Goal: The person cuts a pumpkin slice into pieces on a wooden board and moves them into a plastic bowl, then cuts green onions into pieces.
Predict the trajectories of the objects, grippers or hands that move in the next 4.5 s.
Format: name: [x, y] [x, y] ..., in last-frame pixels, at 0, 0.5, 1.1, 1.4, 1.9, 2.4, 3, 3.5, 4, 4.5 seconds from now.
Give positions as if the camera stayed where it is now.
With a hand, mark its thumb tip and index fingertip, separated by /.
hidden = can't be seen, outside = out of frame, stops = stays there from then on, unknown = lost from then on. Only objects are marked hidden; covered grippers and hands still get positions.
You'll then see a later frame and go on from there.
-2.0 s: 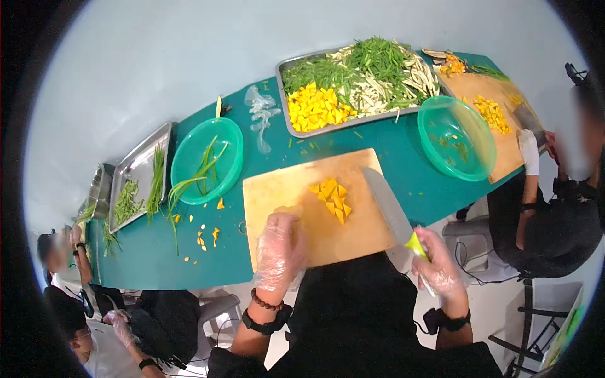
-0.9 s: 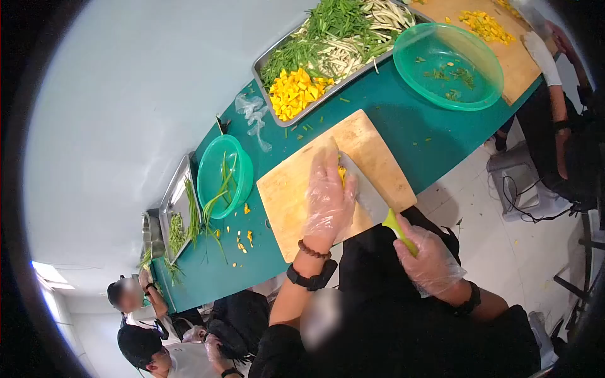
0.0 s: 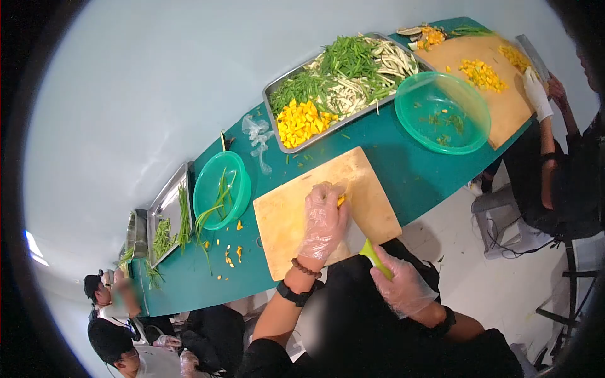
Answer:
green-handled kitchen knife: [360, 241] [339, 193] [414, 204] [390, 208] [371, 232] [366, 248] [367, 211] [318, 80] [346, 204] [333, 210]
pile of small pumpkin wedges: [340, 200] [305, 143] hidden hidden hidden hidden hidden hidden hidden hidden
few small pumpkin wedges: hidden [321, 213] [321, 213] [321, 213] [318, 220] [321, 224] [318, 191] hidden hidden hidden
left hand: [343, 205]/[340, 190] [306, 147]/[303, 135] [297, 193]/[294, 172] [319, 225]/[311, 203] [324, 225]/[319, 211] [327, 224]/[321, 214] [290, 218]/[287, 210] [289, 222]/[288, 214] stops
right hand: [375, 271]/[374, 245] [356, 228]/[357, 203] [429, 245]/[430, 219] [410, 247]/[409, 221] [388, 268]/[387, 241] [380, 281]/[381, 256] [380, 251]/[385, 224] [332, 133]/[329, 99] [361, 239]/[363, 224] [271, 317]/[264, 312]

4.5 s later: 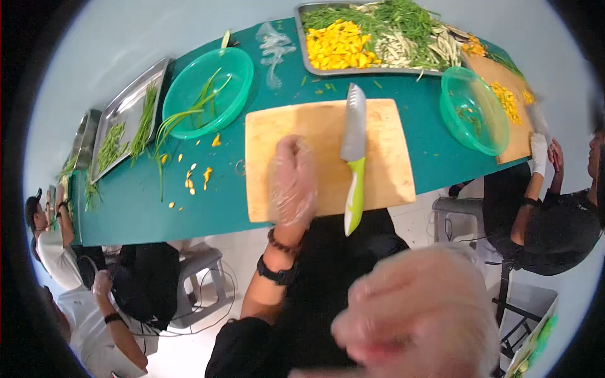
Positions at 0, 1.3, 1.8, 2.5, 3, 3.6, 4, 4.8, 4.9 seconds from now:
green-handled kitchen knife: [354, 159] [354, 159] [354, 159] [354, 159] [354, 159] [354, 159] [381, 153] [348, 184] [358, 179]
small bunch of green onions: [187, 112] [187, 112] [187, 112] [192, 119] [162, 95] [259, 195] [260, 189] [254, 191] [254, 190]
left hand: [303, 147]/[302, 143] [244, 167]/[245, 157] [193, 98]/[180, 104] [225, 97]/[218, 97] [186, 71]/[175, 66] [297, 175]/[286, 160] [301, 178]/[291, 151] [290, 175]/[287, 157] [291, 176]/[288, 159]
right hand: [330, 293]/[316, 284] [353, 164]/[355, 159] [355, 162]/[356, 159] [361, 155]/[362, 155] [346, 169]/[351, 143] [361, 187]/[371, 144] [392, 206]/[395, 172] [363, 234]/[364, 201] [360, 235]/[362, 203]

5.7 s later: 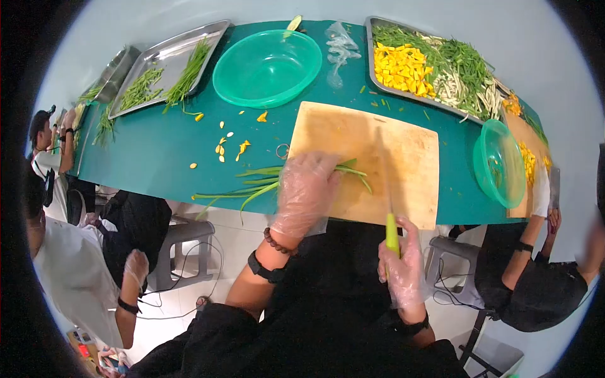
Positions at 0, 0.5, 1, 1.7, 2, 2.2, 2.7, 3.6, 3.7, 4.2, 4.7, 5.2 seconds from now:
green-handled kitchen knife: [389, 203] [374, 210] [390, 197] [407, 164] [407, 164] [409, 163] [408, 163] [406, 155] [406, 156] [404, 162] [400, 162] [399, 166]
small bunch of green onions: [288, 180] [292, 179] [286, 184] [171, 157] [162, 132] [169, 137] [178, 132] stops
large bunch of green onions: [188, 74] [188, 74] [188, 74] [188, 74] [188, 74] [188, 74] [188, 74] [189, 69] [172, 67] [180, 14] [317, 91] [184, 11]
left hand: [338, 174]/[337, 162] [335, 175]/[342, 164] [336, 183]/[343, 172] [198, 114]/[202, 99] [179, 114]/[186, 97] [189, 124]/[194, 103] [152, 103]/[144, 89] [185, 79]/[181, 81] [173, 72]/[172, 77] [193, 5]/[183, 25] [326, 107]/[317, 105] outside/[186, 15]
right hand: [382, 248]/[396, 218] [363, 254]/[376, 216] [387, 231]/[392, 197] [402, 189]/[410, 157] [402, 188]/[409, 156] [403, 189]/[410, 157] [401, 189]/[410, 157] [403, 180]/[408, 155] stops

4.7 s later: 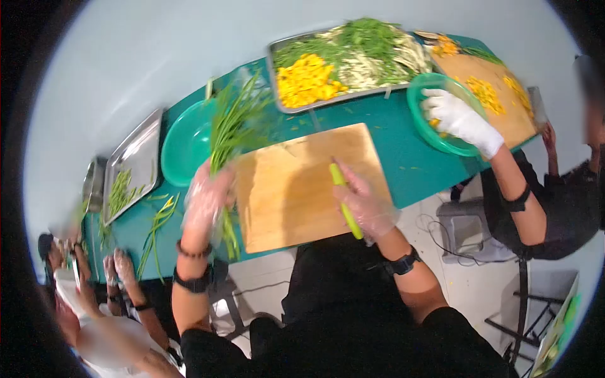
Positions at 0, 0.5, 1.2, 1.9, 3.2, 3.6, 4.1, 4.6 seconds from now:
green-handled kitchen knife: [335, 170] [334, 174] [333, 168] [324, 157] [333, 179] [333, 175] [338, 174] [341, 171]
large bunch of green onions: [223, 156] [114, 136] [187, 144] stops
handful of pumpkin chunks: hidden [438, 120] [438, 120] [443, 125] [318, 114] [278, 178] [274, 183] [275, 185]
left hand: [233, 166]/[230, 165] [111, 124]/[116, 139] [169, 143]/[149, 132] [441, 140]/[447, 122] [334, 90]/[332, 87] [285, 176]/[284, 155] [265, 204]/[258, 186] [272, 205]/[269, 198]
right hand: [334, 191]/[334, 160] [332, 190]/[334, 160] [332, 190]/[330, 158] [331, 201]/[327, 176] [328, 195]/[328, 163] [329, 193]/[331, 161] [331, 197]/[331, 163] [342, 198]/[336, 161]

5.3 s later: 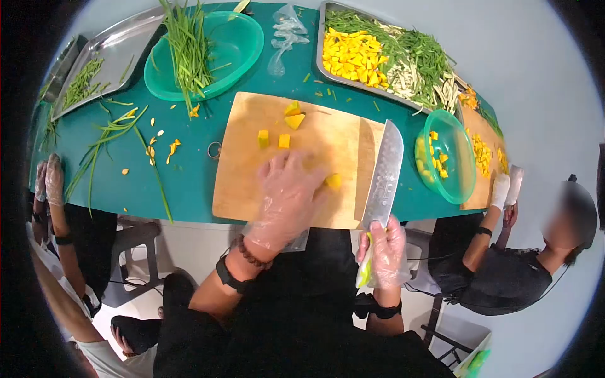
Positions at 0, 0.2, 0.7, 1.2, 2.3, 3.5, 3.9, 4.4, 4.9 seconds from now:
green-handled kitchen knife: [378, 203] [377, 204] [356, 196] [352, 194] [364, 199] [342, 214] stops
left hand: [322, 191]/[326, 169] [322, 192]/[327, 173] [308, 208]/[315, 201] [310, 208]/[320, 192] [287, 197]/[290, 178] [292, 200]/[289, 192] [303, 201]/[304, 180] [286, 200]/[284, 191] [283, 198]/[279, 195]
right hand: [373, 221]/[369, 220] [371, 224]/[375, 222] [364, 223]/[371, 218] [362, 220]/[371, 220] [369, 222]/[377, 223] [351, 239]/[360, 238] [357, 236]/[365, 240] [357, 243]/[367, 243] [357, 243]/[368, 242]

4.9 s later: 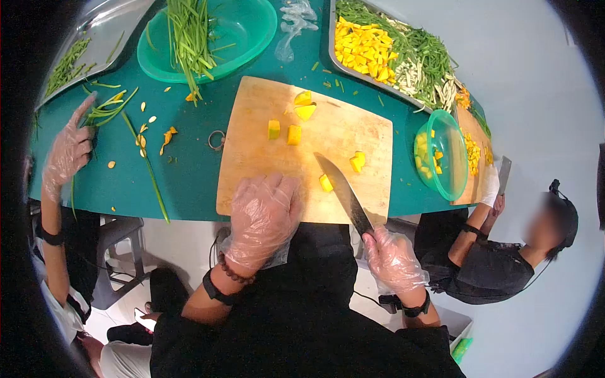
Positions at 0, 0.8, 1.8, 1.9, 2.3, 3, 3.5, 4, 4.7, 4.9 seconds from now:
green-handled kitchen knife: [354, 209] [333, 201] [355, 194] [354, 195] [342, 216] [379, 201] [365, 170] [368, 173] [348, 203] [343, 205]
left hand: [294, 194]/[292, 192] [294, 197]/[293, 186] [298, 202]/[304, 184] [309, 205]/[315, 186] [302, 196]/[299, 176] [294, 197]/[297, 177] [276, 144]/[277, 125] [306, 188]/[309, 173] [310, 198]/[304, 191] [313, 195]/[308, 188]
right hand: [365, 238]/[374, 237] [348, 227]/[357, 228] [370, 230]/[373, 217] [367, 229]/[371, 216] [355, 242]/[360, 240] [381, 231]/[386, 213] [362, 188]/[364, 169] [366, 192]/[364, 174] [355, 236]/[361, 217] [351, 238]/[357, 220]

